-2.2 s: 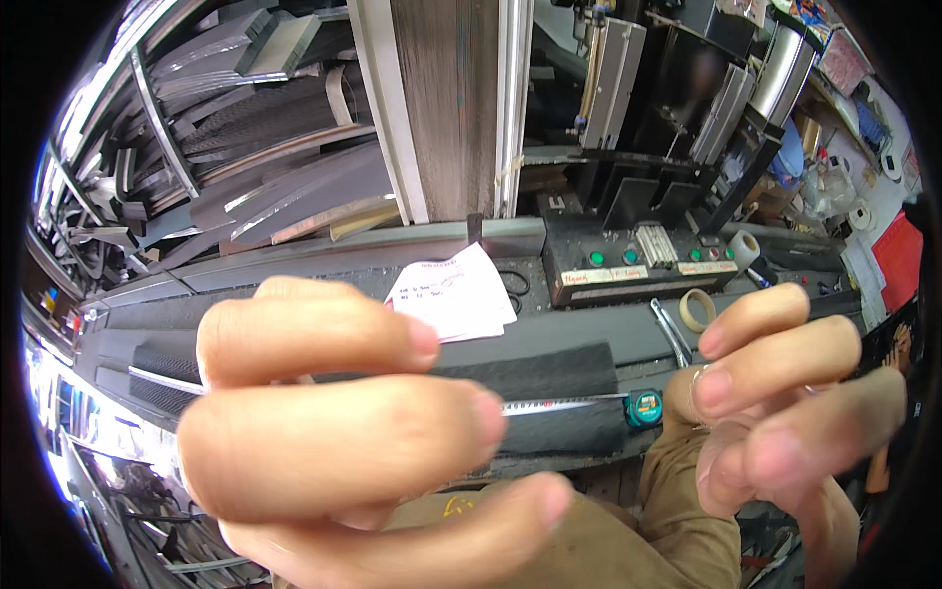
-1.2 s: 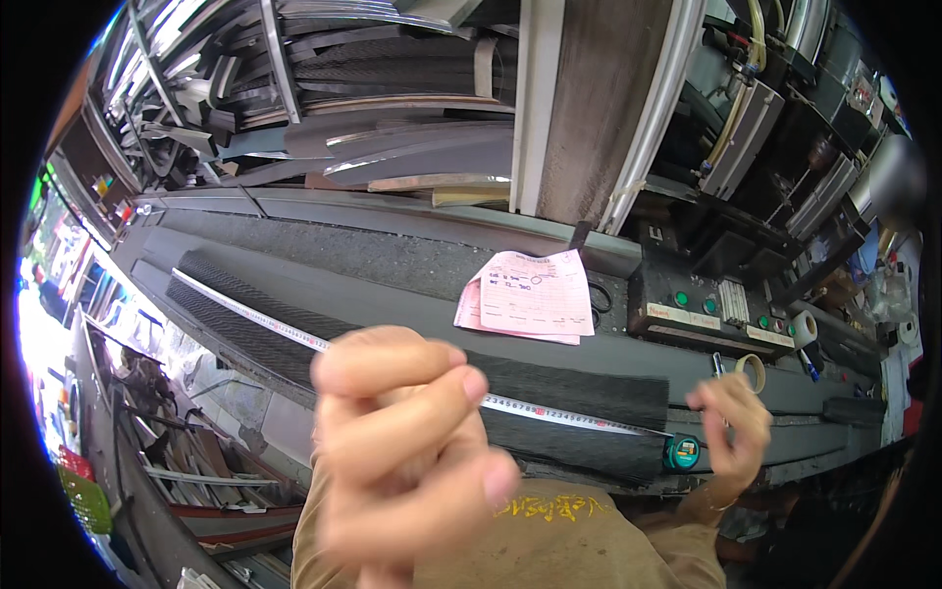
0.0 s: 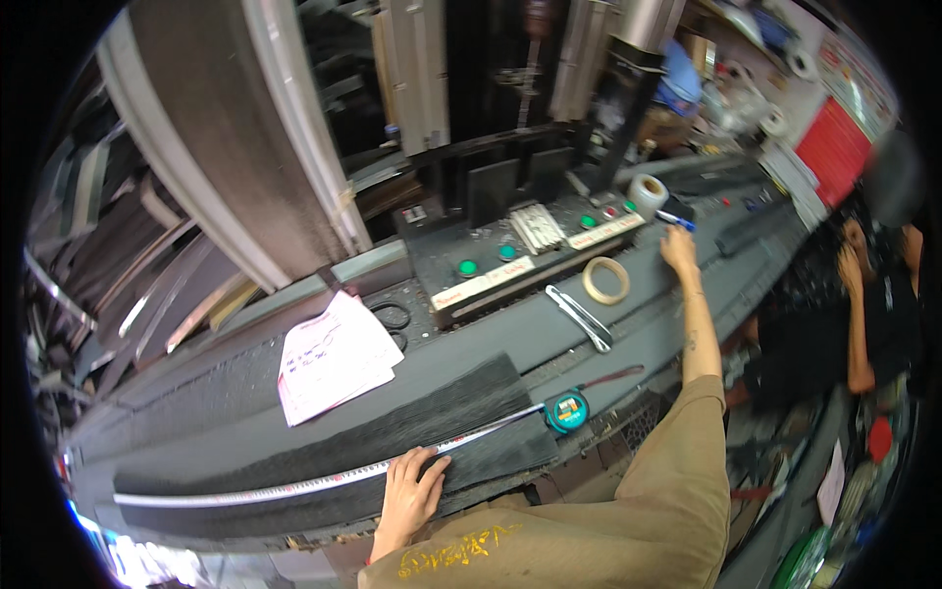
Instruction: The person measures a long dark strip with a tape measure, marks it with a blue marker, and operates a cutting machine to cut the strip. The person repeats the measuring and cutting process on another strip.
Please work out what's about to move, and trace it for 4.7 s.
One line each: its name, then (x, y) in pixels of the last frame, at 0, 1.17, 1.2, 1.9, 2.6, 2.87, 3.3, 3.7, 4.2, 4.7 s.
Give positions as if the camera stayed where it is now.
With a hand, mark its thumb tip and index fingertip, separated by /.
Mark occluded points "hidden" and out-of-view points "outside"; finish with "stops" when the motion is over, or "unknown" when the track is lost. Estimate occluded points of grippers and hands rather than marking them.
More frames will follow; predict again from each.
teal tape measure with white blade: (565, 411) (565, 411) (565, 411) (294, 483) (540, 431) (545, 419) (576, 394) (579, 380) (583, 378) (587, 369)
blue marker: (676, 221) (449, 498) (439, 509) hidden hidden hidden (597, 399) (588, 388) (583, 400) (583, 398)
left hand: (440, 479)/(446, 460) (467, 432)/(459, 414) (461, 439)/(449, 428) (285, 484)/(276, 482) (280, 476)/(271, 478) (269, 479)/(261, 481) (297, 486)/(279, 473) (396, 515)/(371, 466) (459, 444)/(442, 387) (527, 431)/(514, 373)
right hand: (661, 242)/(667, 228) (459, 434)/(471, 457) (446, 445)/(461, 469) (564, 391)/(575, 372) (560, 414)/(596, 351) (560, 413)/(600, 337) (579, 380)/(591, 326) (581, 383)/(586, 328) (577, 395)/(581, 340) (578, 395)/(580, 344)

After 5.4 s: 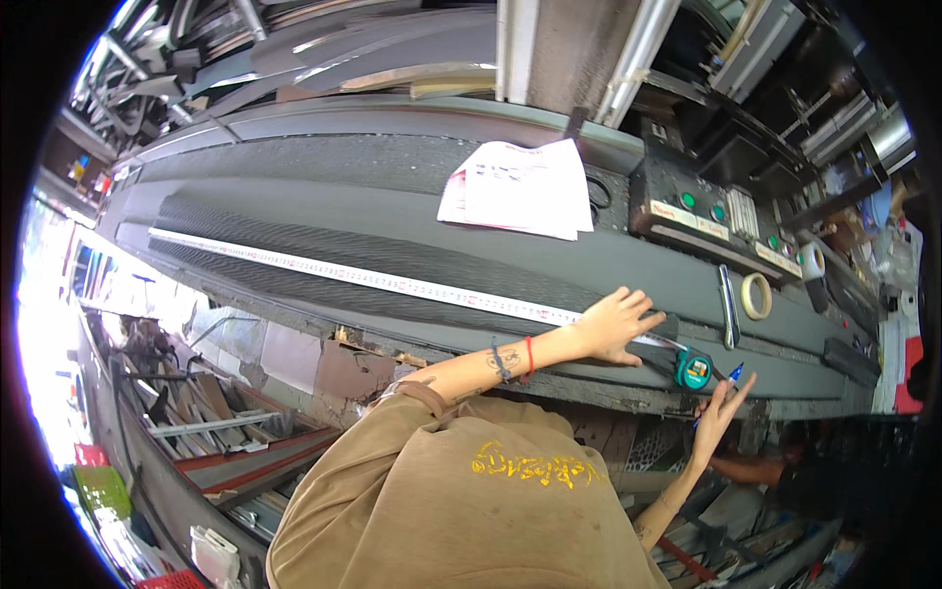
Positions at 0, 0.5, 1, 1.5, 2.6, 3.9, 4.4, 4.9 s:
teal tape measure with white blade: (693, 370) (699, 363) (701, 358) (690, 366) (687, 369) (668, 354) (649, 360) (641, 384)
blue marker: (718, 396) (751, 386) (706, 378) (701, 380) (711, 392) (616, 344) (450, 330) (463, 335)
left hand: (636, 365)/(661, 312) (640, 363)/(663, 313) (643, 362)/(664, 314) (628, 365)/(653, 305) (587, 347)/(606, 292) (416, 311)/(414, 247) (425, 311)/(423, 247) (440, 310)/(431, 245)
right hand: (724, 384)/(750, 373) (741, 378)/(768, 356) (677, 371)/(711, 354) (676, 375)/(706, 359) (706, 375)/(721, 364) (601, 328)/(616, 318) (430, 319)/(450, 293) (444, 306)/(454, 292)

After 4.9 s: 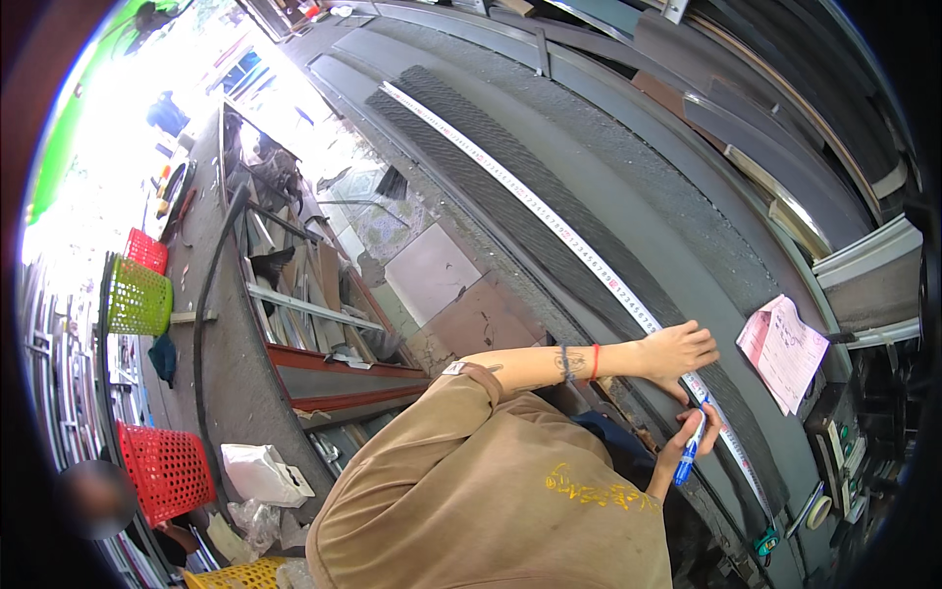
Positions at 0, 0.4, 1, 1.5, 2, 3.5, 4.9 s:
blue marker: (693, 442) (701, 441) (693, 442) (690, 440) (691, 439) (694, 444) (748, 552)
left hand: (679, 403)/(711, 350) (685, 408)/(710, 354) (693, 376)/(710, 352) stops
right hand: (698, 412)/(706, 403) (710, 407)/(713, 403) (701, 404)/(695, 404) (698, 402)/(693, 403) (697, 403)/(691, 403) (701, 405)/(692, 404) (755, 533)/(766, 548)

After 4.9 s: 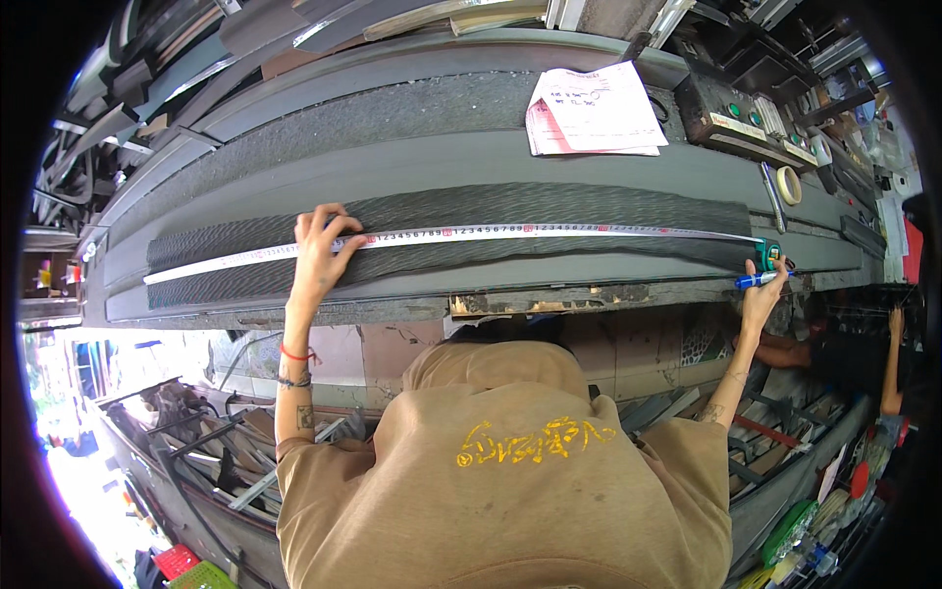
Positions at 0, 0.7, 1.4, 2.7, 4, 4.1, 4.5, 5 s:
left hand: (363, 241)/(356, 229) (339, 247)/(328, 242) (344, 242)/(326, 242) stops

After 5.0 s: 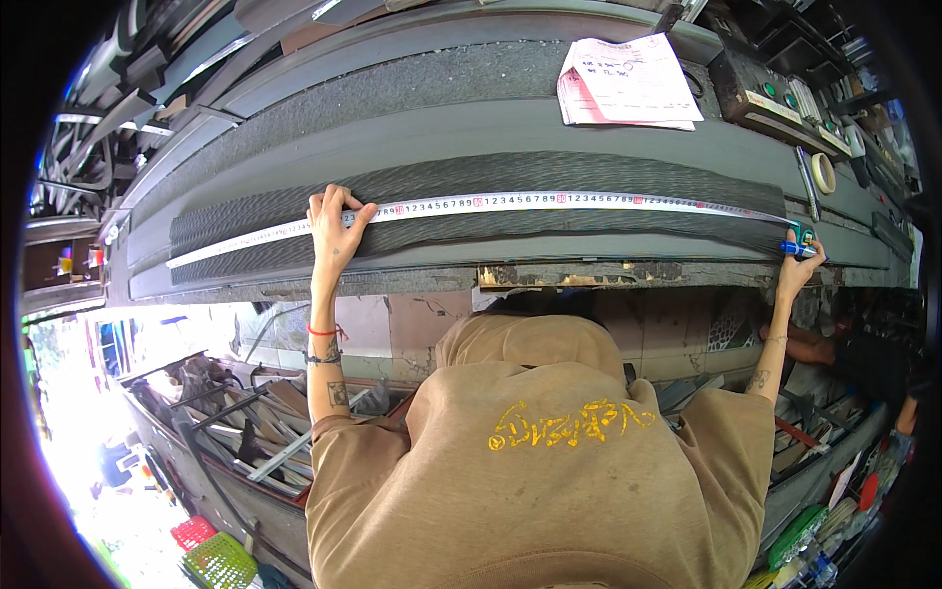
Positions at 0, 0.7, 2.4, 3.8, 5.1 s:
blue marker: (799, 250) (798, 251) (797, 252) (809, 227) (803, 258)
left hand: (375, 208)/(356, 209) (375, 208)/(356, 211) (375, 204)/(356, 207) (395, 199)/(386, 196) (382, 210)/(371, 209)
right hand: (790, 231)/(812, 241) (790, 232)/(812, 241) (786, 232)/(807, 243) (802, 219)/(820, 218) (793, 242)/(814, 243)

